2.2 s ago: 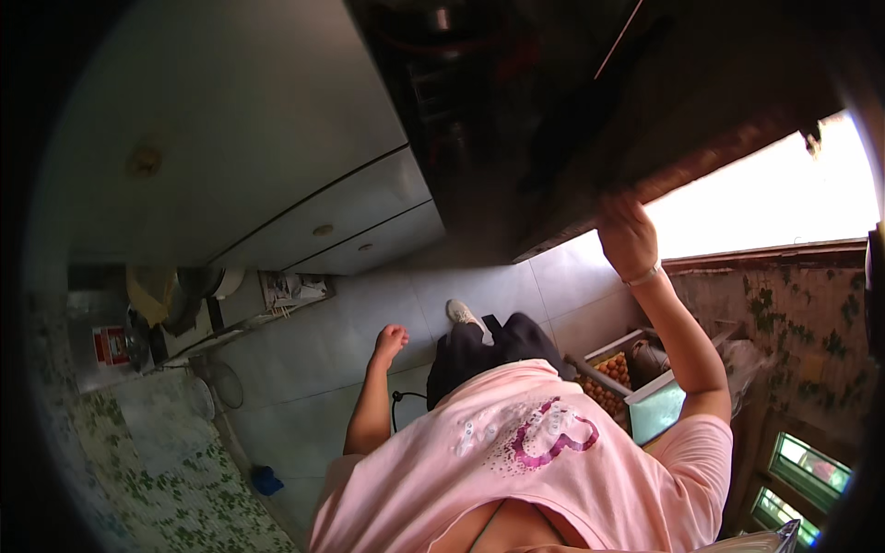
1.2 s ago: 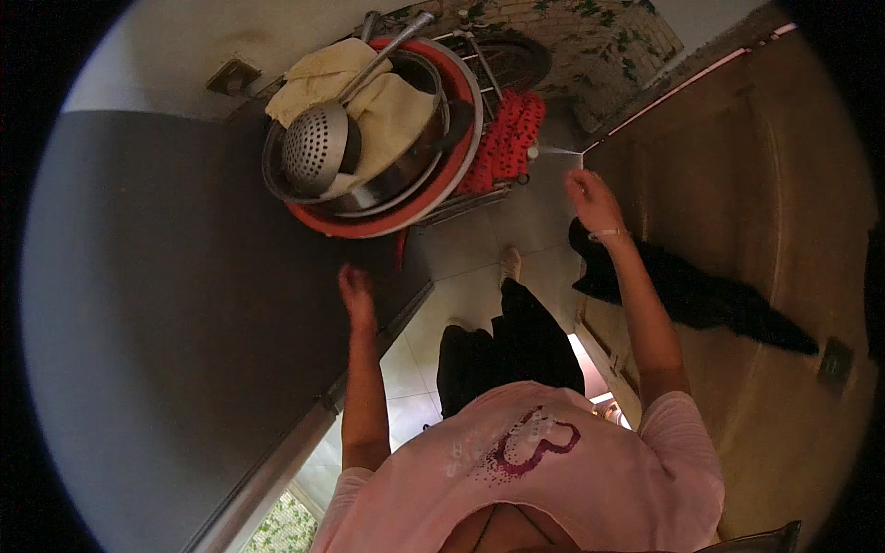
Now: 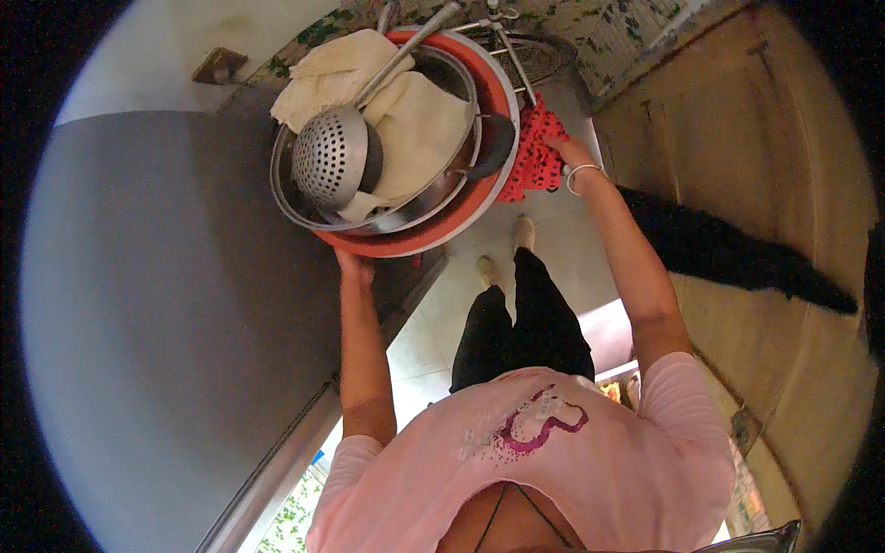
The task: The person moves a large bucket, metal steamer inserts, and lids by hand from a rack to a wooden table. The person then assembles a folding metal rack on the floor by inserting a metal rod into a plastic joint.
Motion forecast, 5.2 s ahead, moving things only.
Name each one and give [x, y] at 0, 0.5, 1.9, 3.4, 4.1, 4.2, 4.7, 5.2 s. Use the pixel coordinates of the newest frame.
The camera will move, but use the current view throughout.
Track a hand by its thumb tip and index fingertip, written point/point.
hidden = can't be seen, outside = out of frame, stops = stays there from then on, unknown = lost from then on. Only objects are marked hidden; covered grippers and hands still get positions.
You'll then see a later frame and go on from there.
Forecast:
tiered metal rack: [477, 145] [490, 124] [459, 164] [489, 215] [482, 280] [509, 310] [489, 322] hidden
stack of basins and pots with skimmer and cloths: [394, 141] [395, 136] [397, 154] [385, 241] [375, 344] [418, 355] [401, 362] hidden
silver steamer insert with hexagon pattern: [539, 62] [545, 54] hidden [588, 186] [588, 280] [609, 318] [577, 356] hidden
red polka-dot cloth: [534, 155] [543, 151] [533, 167] [521, 300] [483, 379] [499, 396] [470, 412] hidden
left hand: [330, 224]/[347, 212] [344, 206]/[352, 194] [311, 223]/[324, 205] unknown
right hand: [540, 137]/[541, 141] [549, 132]/[551, 133] [542, 199]/[549, 182] [513, 301]/[523, 295] [477, 357]/[488, 351] [495, 373]/[506, 369] [461, 380]/[478, 374] [478, 409]/[482, 402]

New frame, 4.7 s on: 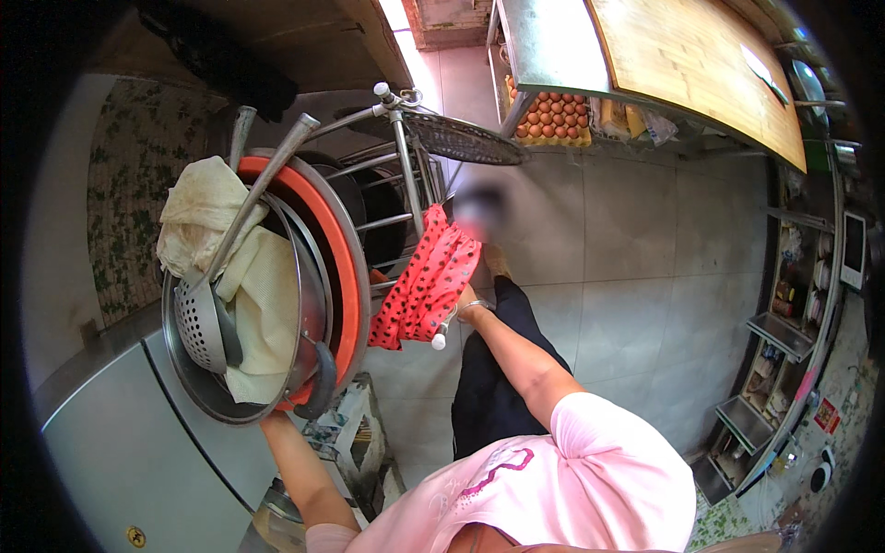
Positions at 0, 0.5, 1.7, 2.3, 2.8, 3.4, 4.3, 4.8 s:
tiered metal rack: [376, 218] hidden [369, 192] stops
silver steamer insert with hexagon pattern: [456, 138] hidden [410, 120] [449, 92] [470, 111] [508, 154] [585, 133] [644, 79]
tarnished steamer insert with star pattern: hidden hidden hidden hidden hidden hidden [466, 159] [488, 197]
right hand: [433, 285]/[439, 264] [500, 294]/[498, 286] [456, 123]/[459, 115] [427, 50]/[436, 39] [484, 71]/[501, 64] [509, 132]/[527, 128] [651, 105]/[658, 117] [778, 105]/[764, 101]

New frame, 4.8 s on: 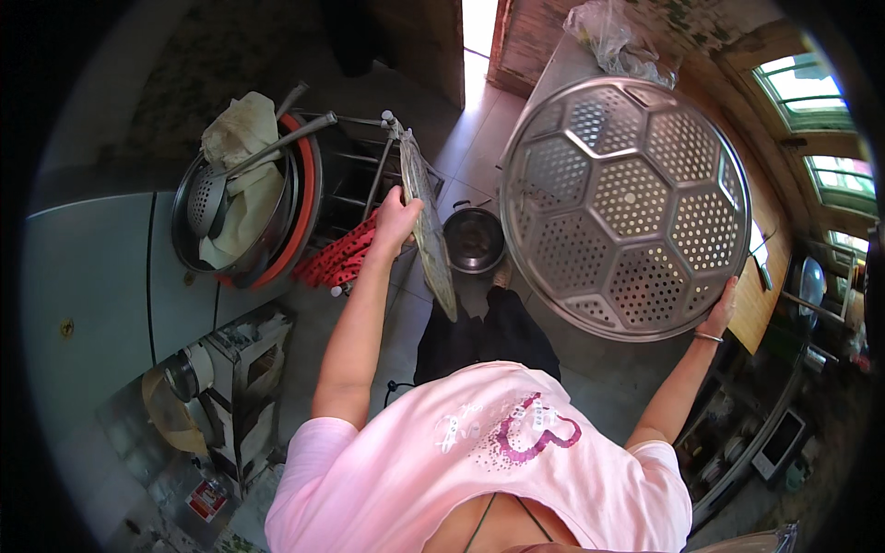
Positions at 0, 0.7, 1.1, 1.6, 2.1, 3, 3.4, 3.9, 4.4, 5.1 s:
silver steamer insert with hexagon pattern: [626, 200] [651, 177] stops
tarnished steamer insert with star pattern: [427, 224] [461, 195] [452, 176] [442, 176] [434, 171] [452, 170] [465, 153] [462, 150] [477, 142] [657, 191]
left hand: [418, 203]/[413, 201] [466, 190]/[456, 190] [407, 153]/[409, 155] [399, 133]/[406, 137] [377, 105]/[378, 109] [415, 155]/[418, 142] [399, 136]/[400, 131] [417, 127]/[409, 124] [406, 118]/[403, 110] [419, 249]/[424, 240]
right hand: [735, 278]/[724, 268] [512, 253]/[528, 214] [493, 231]/[487, 203] [468, 232]/[464, 206] [445, 221]/[447, 195] [474, 218]/[477, 198] [478, 205]/[484, 186] [473, 203]/[479, 184] [483, 189]/[492, 174] [694, 279]/[689, 266]

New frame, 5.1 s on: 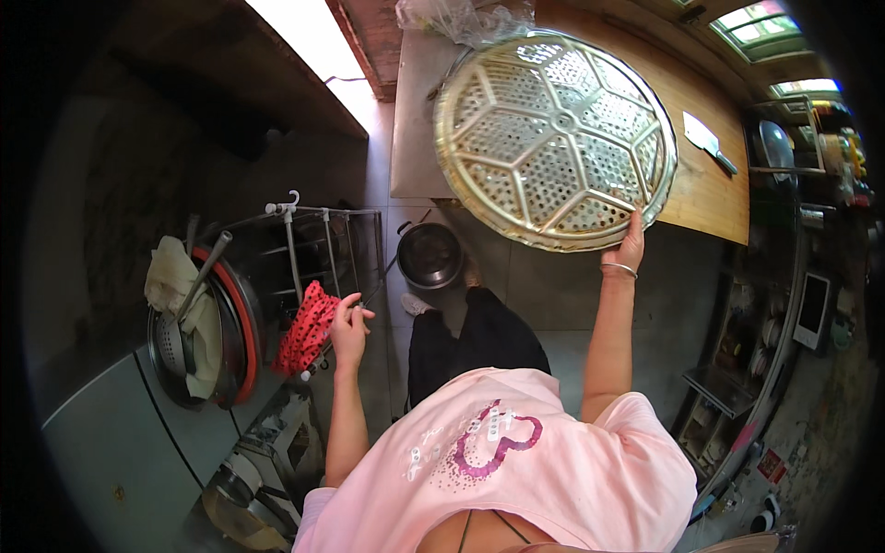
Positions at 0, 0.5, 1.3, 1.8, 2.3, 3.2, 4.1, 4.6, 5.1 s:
tarnished steamer insert with star pattern: [559, 138] [554, 122] [560, 114] [560, 120] [561, 117] [564, 117] [553, 144] [496, 172] [438, 221]
left hand: [358, 308]/[359, 297] [381, 330]/[382, 321] [404, 365]/[403, 359] [404, 365]/[403, 358] [406, 358]/[406, 352] [409, 356]/[410, 349] [413, 353]/[414, 347] [447, 326]/[432, 290] [498, 396]/[458, 355]
right hand: [638, 209]/[628, 198] [621, 206]/[596, 224] [605, 198]/[606, 205] [552, 210]/[556, 198] [536, 199]/[538, 197] [517, 189]/[520, 190] [566, 234]/[558, 234] [574, 284]/[563, 276] [603, 287]/[575, 255]

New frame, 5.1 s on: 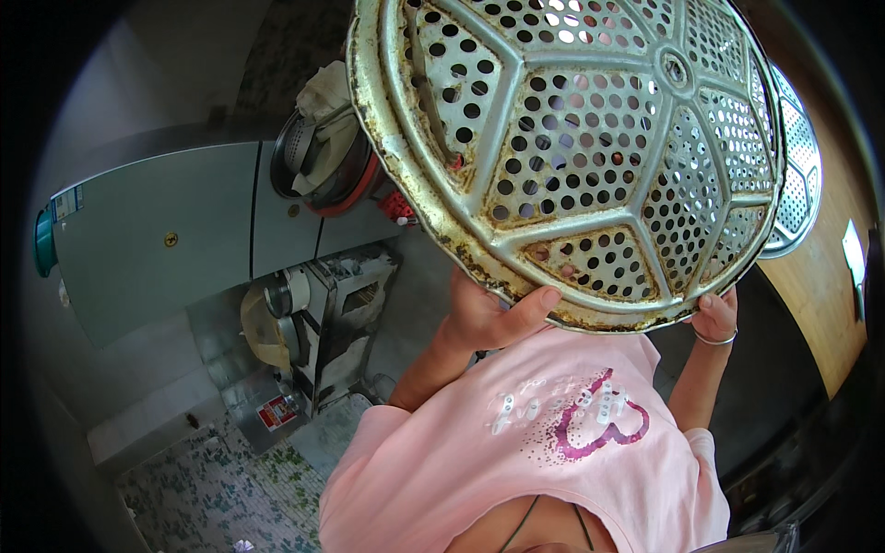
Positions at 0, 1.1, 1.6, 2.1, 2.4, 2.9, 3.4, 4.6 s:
tarnished steamer insert with star pattern: [588, 124] [485, 101] [496, 83] [485, 77] [483, 77] [548, 97] [772, 137] [749, 147]
left hand: [551, 290]/[540, 224] [432, 166]/[469, 130] [446, 178]/[477, 145] [436, 176]/[469, 147] [436, 175]/[469, 147] [485, 150]/[528, 129] [598, 213]/[628, 217] [438, 275]/[449, 273]
right hand: [705, 299]/[697, 254] [572, 228]/[540, 207] [582, 248]/[557, 232] [569, 252]/[546, 241] [571, 254]/[546, 248] [594, 266]/[577, 249] [805, 269]/[818, 261] [627, 302]/[624, 300]

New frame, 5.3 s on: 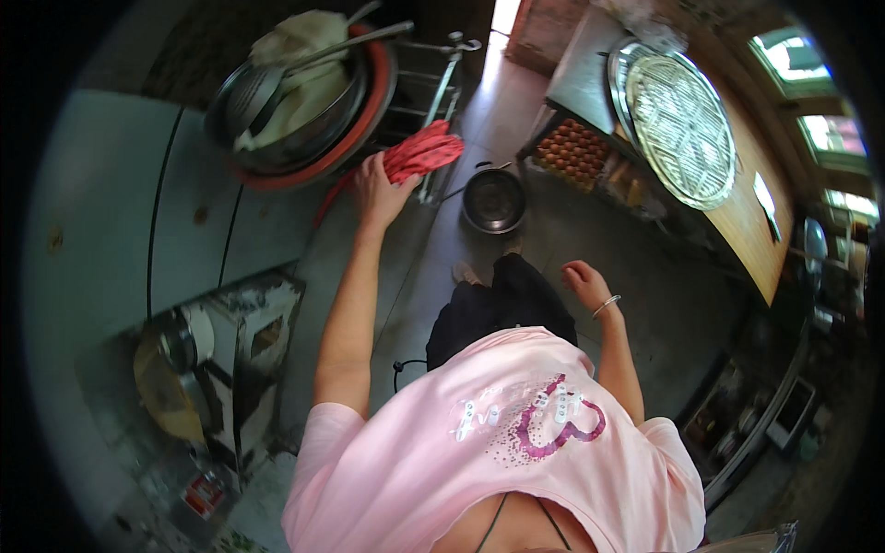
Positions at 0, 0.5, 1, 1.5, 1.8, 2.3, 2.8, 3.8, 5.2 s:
stack of basins and pots with skimmer and cloths: [301, 104] [301, 104] [301, 104] [301, 104] [301, 104] [300, 106] [333, 80] [753, 208] [750, 161]
red polka-dot cloth: [418, 153] [409, 143] [370, 176] [673, 127] [686, 105] stops
left hand: [414, 176]/[384, 151] [379, 160]/[374, 156] [352, 205]/[343, 203] [607, 197]/[611, 163] [373, 208]/[371, 199] [251, 173]/[262, 166] [264, 169]/[267, 163] [714, 166]/[709, 157] [503, 232]/[497, 235]
right hand: [568, 269]/[564, 270] [598, 260]/[593, 262] [607, 235]/[604, 234] [683, 126]/[673, 118] [648, 119]/[644, 116] [401, 82]/[409, 86] [444, 100]/[448, 94] [732, 289]/[729, 290] [556, 217]/[560, 223]

